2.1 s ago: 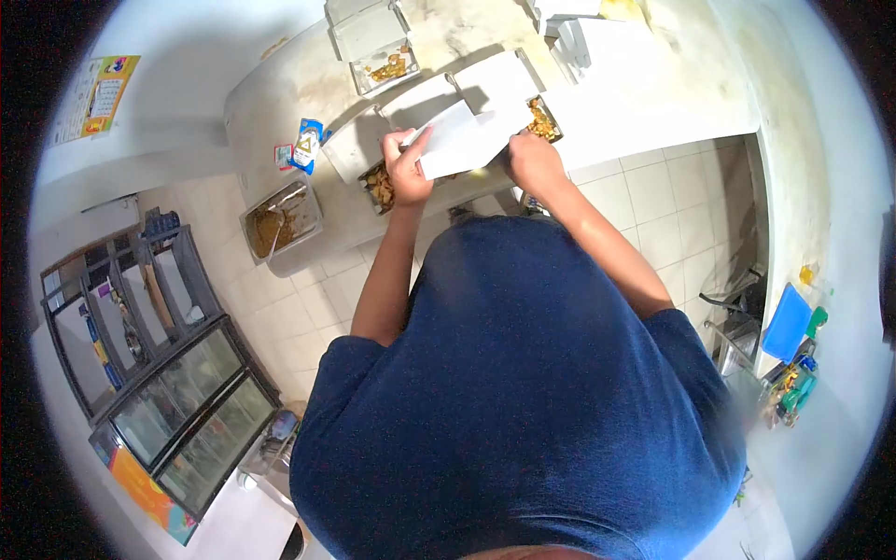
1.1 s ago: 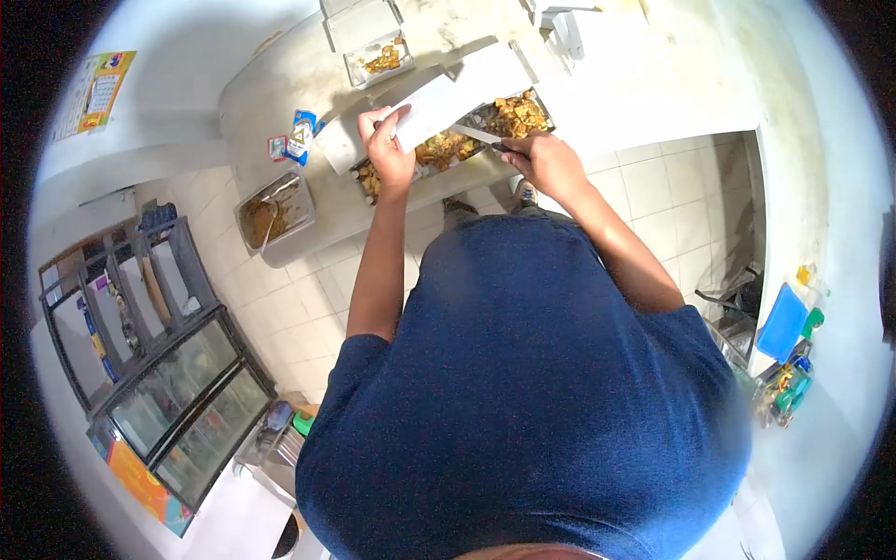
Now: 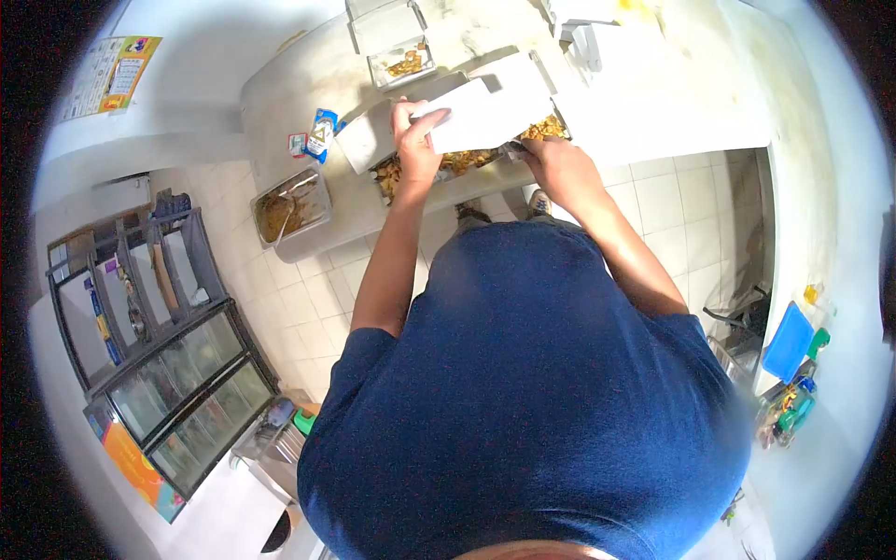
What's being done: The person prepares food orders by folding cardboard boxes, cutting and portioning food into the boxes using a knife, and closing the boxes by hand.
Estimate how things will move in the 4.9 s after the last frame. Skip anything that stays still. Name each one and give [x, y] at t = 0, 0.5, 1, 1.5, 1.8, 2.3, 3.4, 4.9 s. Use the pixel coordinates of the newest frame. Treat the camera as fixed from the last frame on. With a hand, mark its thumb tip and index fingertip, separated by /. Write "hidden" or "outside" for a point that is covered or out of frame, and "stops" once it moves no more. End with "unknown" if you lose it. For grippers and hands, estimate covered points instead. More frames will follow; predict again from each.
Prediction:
black-handled kitchen knife: [515, 147] [500, 140] [506, 142] [543, 53] [528, 70] [529, 130] [533, 124] [526, 92]
white cardboard food box: [468, 116] [440, 111] [428, 104] [468, 127] [487, 150] [501, 189] [509, 187] [490, 138]
left hand: [443, 124]/[448, 111] [420, 121]/[413, 114] [393, 120]/[395, 116] [438, 137]/[441, 134] [433, 140]/[439, 132] [448, 194]/[449, 167] [452, 197]/[457, 169] [440, 151]/[428, 129]
right hand: [538, 160]/[537, 159] [530, 163]/[530, 154] [529, 158]/[530, 148] [529, 100]/[550, 112] [521, 121]/[536, 122] [543, 194]/[547, 177] [536, 186]/[553, 175] [512, 142]/[526, 147]

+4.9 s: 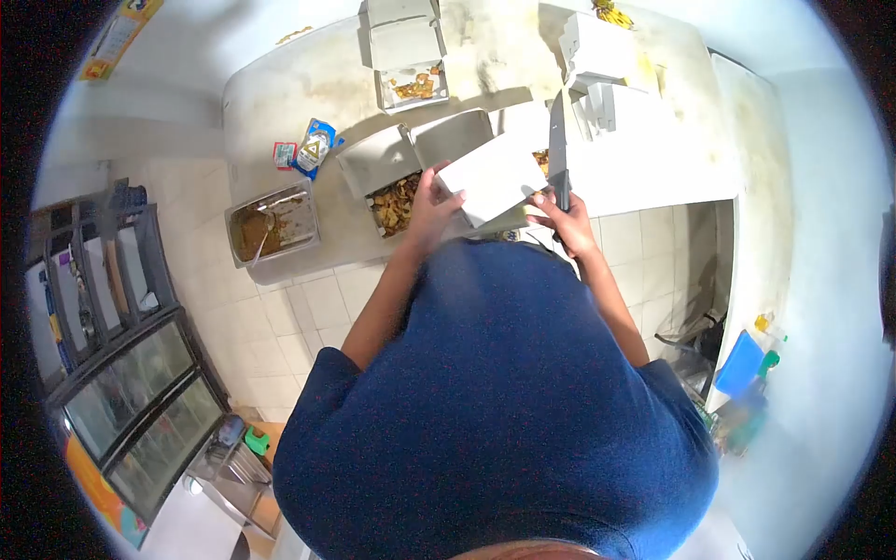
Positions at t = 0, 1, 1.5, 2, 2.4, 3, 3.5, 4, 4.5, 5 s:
black-handled kitchen knife: [559, 151] [521, 87] [517, 116] [504, 101] [520, 111] [493, 176] [526, 185] [530, 198] [499, 194] [535, 203]
white cardboard food box: [491, 178] [492, 68] stops
white cardboard food box: [410, 70] [410, 70] [410, 67] [377, 75] [331, 97] [400, 143] [446, 143] [445, 150] [449, 163] [484, 172]
left hand: [465, 195]/[451, 168] [403, 134]/[401, 129] [391, 85]/[378, 87] [355, 105]/[348, 91] [327, 137]/[321, 117] [384, 183]/[379, 158] [424, 183]/[416, 153] [419, 184]/[415, 154] [419, 169]/[424, 142] [433, 166]/[450, 144]
right hand: [538, 197]/[549, 203] [495, 123]/[501, 122] [501, 155]/[515, 158] [494, 141]/[506, 148] [514, 149]/[513, 153] [503, 221]/[512, 228] [530, 206]/[545, 211] [538, 214]/[554, 214] [516, 217]/[531, 210] [531, 214]/[543, 209]

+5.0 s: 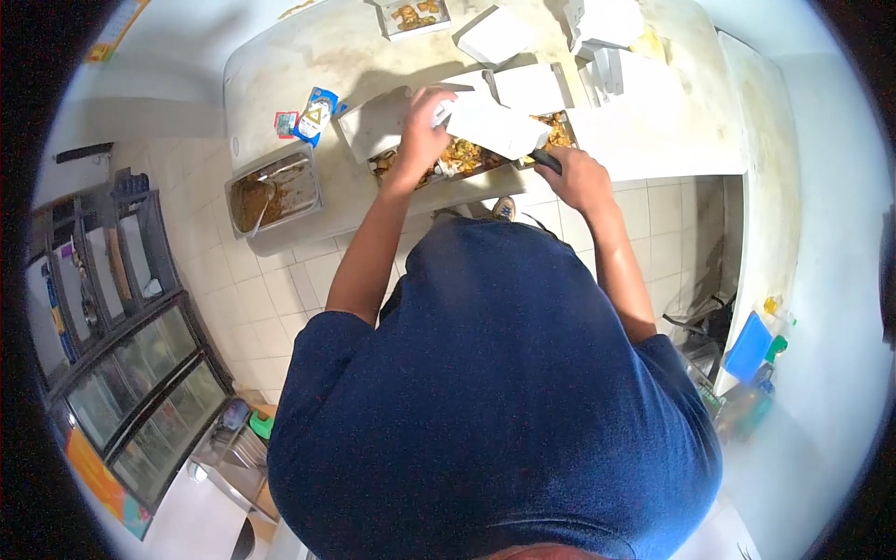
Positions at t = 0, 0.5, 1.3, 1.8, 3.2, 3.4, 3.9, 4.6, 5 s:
black-handled kitchen knife: [543, 158] [540, 155] [534, 150] [506, 137] [541, 126] [552, 136] [581, 83] [508, 111] [498, 138]
white cardboard food box: [490, 126] [499, 156] [451, 104] [467, 96] [477, 85] [474, 85] [455, 98] [449, 171] [443, 192]
left hand: [437, 121]/[454, 97] [477, 163]/[485, 158] [418, 120]/[410, 103] [422, 103]/[418, 81] [438, 75]/[432, 56] [430, 74]/[425, 57] [423, 137]/[428, 103] [411, 164]/[416, 153] [410, 197]/[422, 174]
right hand: [539, 169]/[551, 165] [534, 187]/[531, 183] [538, 165]/[552, 170] [538, 155]/[544, 139] [566, 140]/[572, 132] [583, 152]/[585, 140] [553, 135]/[573, 145] [500, 171]/[515, 164] [497, 203]/[503, 192]

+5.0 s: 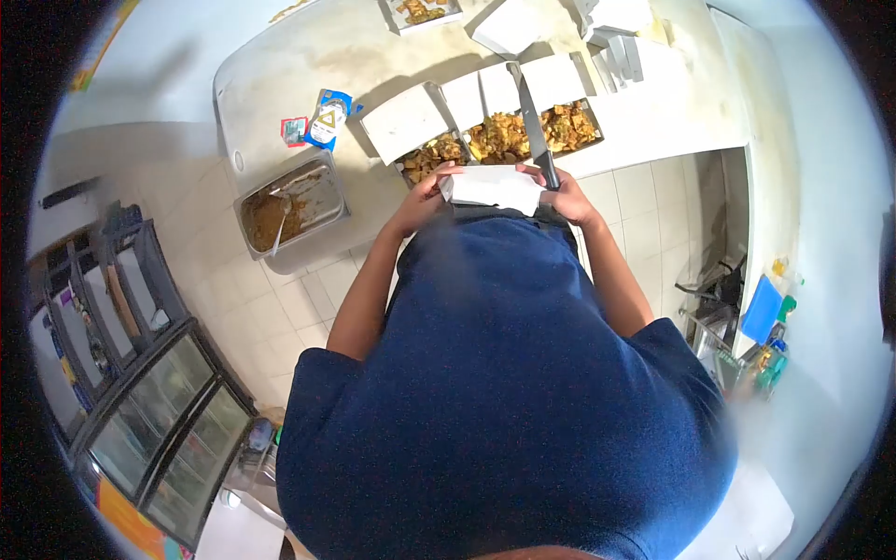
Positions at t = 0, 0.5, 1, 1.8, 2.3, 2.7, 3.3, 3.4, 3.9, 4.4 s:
black-handled kitchen knife: [535, 132] [561, 136] [554, 94] [543, 61] [557, 68] [556, 69] [552, 69] [552, 70] [558, 75] [560, 67]
white cardboard food box: [491, 190] [501, 177] [500, 155] [483, 112] [486, 108] [481, 111] [481, 118] [481, 115] [482, 110] [475, 110]
left hand: [450, 197]/[460, 172] [464, 191]/[470, 152] [473, 166]/[466, 127] [448, 117]/[441, 88] [437, 105]/[424, 75] [446, 115]/[427, 78] [454, 128]/[442, 88] [439, 123]/[434, 84] [446, 110]/[433, 79] [430, 99]/[425, 80]
right hand: [539, 196]/[546, 186] [547, 167]/[536, 164] [549, 132]/[537, 139] [529, 115]/[545, 121] [539, 112]/[546, 122] [536, 111]/[545, 122] [524, 128]/[543, 132] [528, 123]/[546, 128] [533, 106]/[528, 114] [523, 112]/[536, 120]

